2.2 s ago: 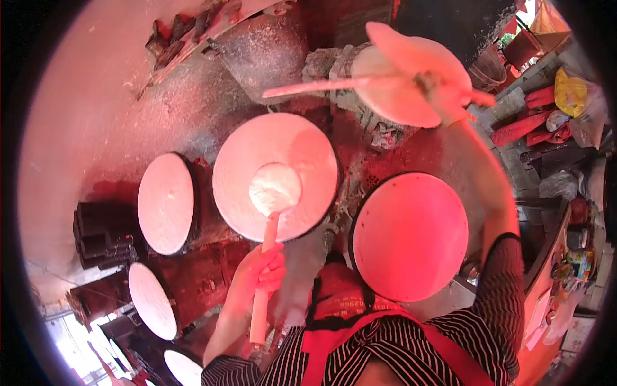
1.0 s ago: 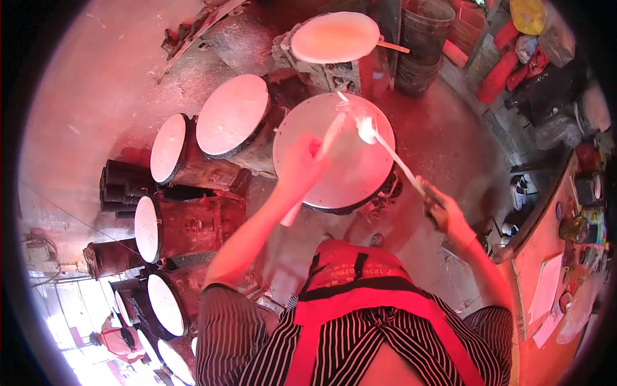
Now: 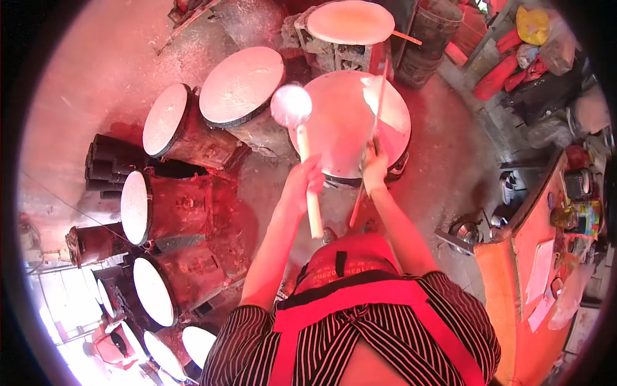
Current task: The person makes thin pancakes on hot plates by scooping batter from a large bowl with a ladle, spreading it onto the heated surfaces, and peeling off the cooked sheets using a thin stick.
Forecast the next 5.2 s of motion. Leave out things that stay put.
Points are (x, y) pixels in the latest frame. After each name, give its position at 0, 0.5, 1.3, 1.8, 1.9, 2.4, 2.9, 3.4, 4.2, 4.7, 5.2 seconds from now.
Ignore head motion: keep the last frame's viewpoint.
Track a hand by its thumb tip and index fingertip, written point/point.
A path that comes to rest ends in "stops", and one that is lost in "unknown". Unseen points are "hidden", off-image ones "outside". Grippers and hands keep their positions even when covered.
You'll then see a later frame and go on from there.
metal ladle with pale handle: (303, 145) (263, 231) (314, 253) (325, 265) (326, 269) (314, 253) (251, 286) (242, 302) (304, 275) (327, 258) (311, 252)
long flat wooden spreading stick: (372, 140) (370, 143) (375, 137) (377, 130) (403, 122) (409, 147) (319, 184) (307, 197) (374, 192) (391, 164) (379, 175)
left hand: (316, 153)/(314, 163) (273, 232)/(273, 240) (327, 246)/(331, 254) (340, 268)/(336, 258) (342, 271)/(341, 261) (329, 260)/(327, 249) (264, 294)/(267, 285) (256, 306)/(259, 300) (320, 281)/(322, 272) (346, 263)/(345, 258) (320, 257)/(322, 257)
right hand: (371, 139)/(377, 128) (372, 154)/(373, 145) (398, 152)/(386, 143) (413, 136)/(398, 129) (407, 123)/(395, 118) (419, 163)/(412, 155) (320, 202)/(324, 185) (300, 212)/(307, 198) (374, 196)/(373, 185) (393, 168)/(388, 158) (380, 172)/(380, 162)

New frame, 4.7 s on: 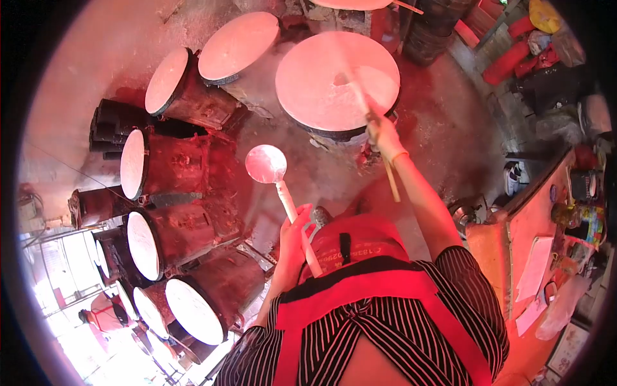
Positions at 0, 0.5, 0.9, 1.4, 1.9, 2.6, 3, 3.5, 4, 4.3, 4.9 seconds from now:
metal ladle with pale handle: (286, 201) (269, 191) (273, 188) (310, 128) (272, 161) (221, 192) (158, 222) (146, 281) (159, 301) (162, 317) (166, 335)
long flat wooden spreading stick: (368, 116) (354, 124) (371, 113) (349, 140) (345, 162) (401, 121) (174, 148) (141, 260) (148, 282) (116, 297) (116, 292)
thin round pancake: (143, 245) (143, 245) (143, 245) (143, 245) (143, 245) (143, 245) (143, 245) (143, 245) (139, 247) (115, 260) (142, 318)
left hand: (305, 208)/(307, 204) (277, 197)/(281, 198) (279, 198)/(282, 197) (316, 122)/(316, 127) (275, 158)/(281, 160) (224, 191)/(223, 194) (159, 217)/(160, 221) (145, 276)/(147, 278) (158, 300)/(158, 298) (163, 317)/(161, 314) (166, 335)/(165, 333)
right hand: (370, 119)/(366, 110) (353, 121)/(355, 112) (369, 114)/(372, 109) (353, 164)/(355, 153) (357, 184)/(355, 170) (402, 142)/(405, 122) (195, 168)/(189, 157) (143, 239)/(143, 236) (142, 268)/(140, 264) (109, 279)/(109, 276) (121, 299)/(122, 297)

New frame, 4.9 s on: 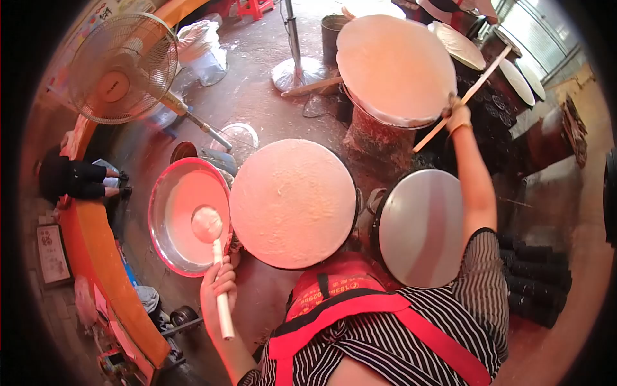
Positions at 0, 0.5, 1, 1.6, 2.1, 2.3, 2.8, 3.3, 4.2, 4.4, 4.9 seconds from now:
metal ladle with pale handle: (218, 259) (183, 267) (171, 223) (150, 236) (100, 248) (116, 254) (274, 325) (468, 295) (423, 260) (389, 293) (329, 310)
long flat wooden spreading stick: (466, 98) (447, 127) (167, 213) (180, 242) (144, 242) (168, 242) (377, 321) (455, 318) (448, 288) (452, 261) (442, 275)
thin round pancake: (395, 69) (394, 85) stops
left hand: (215, 261)/(223, 256) (181, 271)/(187, 263) (169, 236)/(169, 230) (145, 231)/(149, 233) (97, 244)/(102, 247) (114, 249)/(117, 253) (258, 322)/(273, 327) (457, 304)/(460, 293) (426, 267)/(418, 269) (394, 297)/(394, 296) (341, 311)/(335, 320)
right hand: (449, 89)/(449, 95) (435, 122)/(432, 120) (188, 233)/(176, 220) (220, 271)/(202, 254) (175, 261)/(161, 245) (215, 284)/(199, 271) (376, 362)/(383, 351) (449, 330)/(455, 319) (444, 292)/(452, 285) (457, 259)/(455, 255) (442, 279)/(448, 270)

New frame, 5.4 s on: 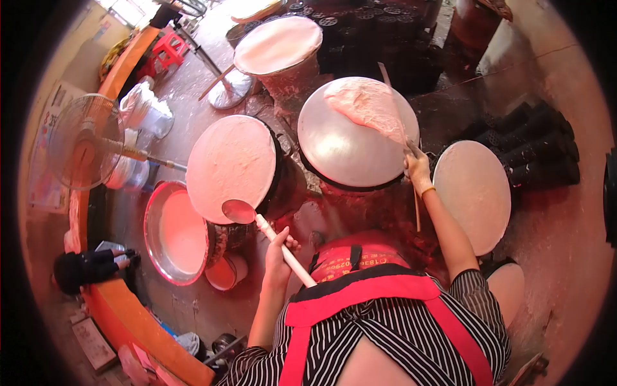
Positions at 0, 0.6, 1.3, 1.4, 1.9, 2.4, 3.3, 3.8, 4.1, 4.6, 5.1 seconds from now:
metal ladle with pale handle: (269, 234) (289, 249) (289, 236) (287, 228) (220, 252) (209, 272) (281, 259) (311, 253) (327, 248) (359, 189) (319, 230)
long flat wooden spreading stick: (405, 143) (381, 133) (410, 174) (412, 165) (314, 181) (315, 197) (388, 195) (423, 190) (425, 183) (395, 203) (373, 208)
left hand: (287, 226)/(288, 233) (307, 241)/(310, 241) (309, 237)/(311, 231) (306, 232)/(309, 227) (233, 261)/(240, 260) (222, 278)/(228, 274) (300, 264)/(304, 262) (319, 258)/(320, 259) (336, 255)/(335, 257) (368, 189)/(365, 191) (322, 226)/(326, 230)
right hand: (405, 147)/(403, 137) (392, 136)/(385, 131) (417, 180)/(412, 170) (414, 176)/(412, 166) (307, 200)/(315, 186) (315, 202)/(316, 194) (397, 215)/(397, 200) (416, 195)/(417, 184) (425, 186)/(426, 177) (398, 213)/(397, 203) (387, 234)/(387, 223)

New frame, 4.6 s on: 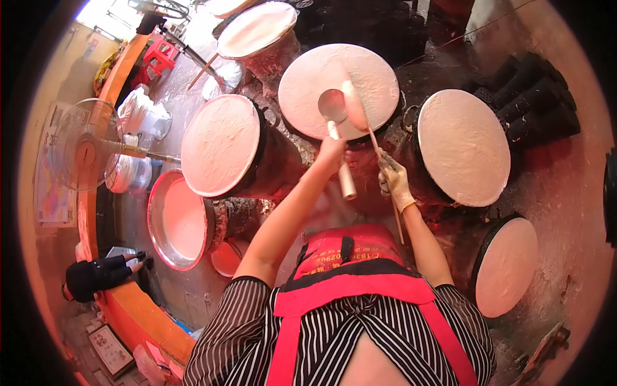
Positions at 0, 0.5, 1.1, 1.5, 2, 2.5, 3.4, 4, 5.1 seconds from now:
metal ladle with pale handle: (335, 137) (292, 173) (190, 262) (162, 261) (142, 201) (142, 139) (178, 135) (161, 228) (208, 256)
long flat wooden spreading stick: (376, 148) (352, 154) (233, 175) (188, 189) outside (293, 5) (237, 144) (215, 173) (214, 154)
thin round pancake: (221, 145) (221, 145) (221, 145) (217, 146) (226, 25) (258, 30) stops
left hand: (345, 136)/(343, 138) (295, 168)/(299, 171) (190, 261)/(195, 261) (162, 262)/(166, 261) (142, 203)/(146, 198) (139, 145)/(147, 136) (173, 141)/(175, 139) (164, 224)/(166, 229) (209, 244)/(212, 247)
right hand: (380, 156)/(379, 148) (370, 179)/(370, 169) (239, 183)/(243, 175) (202, 177)/(204, 172) outside (284, 12)/(290, 16) (245, 173)/(244, 158) (210, 165)/(209, 162) (212, 153)/(215, 149)

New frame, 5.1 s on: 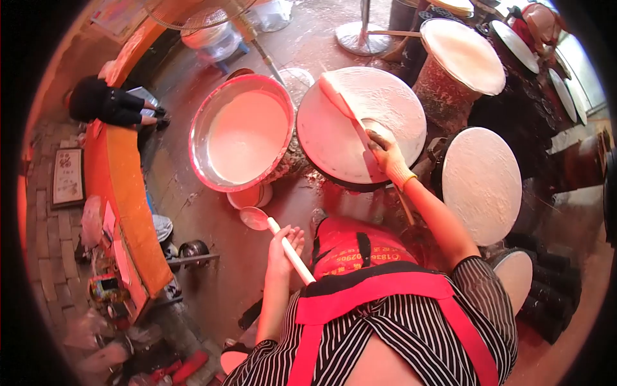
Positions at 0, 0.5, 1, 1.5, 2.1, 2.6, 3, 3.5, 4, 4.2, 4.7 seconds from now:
metal ladle with pale handle: (279, 234) (281, 255) (277, 252) (243, 224) (203, 257) (225, 250) (264, 254) (283, 252) (286, 233) (290, 233) (305, 183)
long flat wooden spreading stick: (369, 143) (378, 142) (393, 176) (375, 217) (285, 174) (297, 197) (332, 204) (392, 165) (386, 198) (370, 187) (386, 203)
left hand: (289, 224)/(290, 229) (289, 243)/(293, 244) (288, 243)/(291, 244) (252, 226)/(259, 223) (210, 253)/(216, 249) (233, 249)/(239, 245) (275, 254)/(281, 249) (295, 251)/(301, 249) (292, 238)/(291, 237) (296, 242)/(296, 241) (314, 185)/(310, 185)
right hand: (371, 143)/(371, 138) (395, 145)/(387, 136) (424, 187)/(417, 179) (379, 256)/(382, 242) (281, 175)/(286, 170) (295, 206)/(304, 191) (341, 214)/(340, 202) (396, 163)/(395, 155) (382, 192)/(386, 181) (367, 200)/(372, 190) (381, 229)/(386, 216)

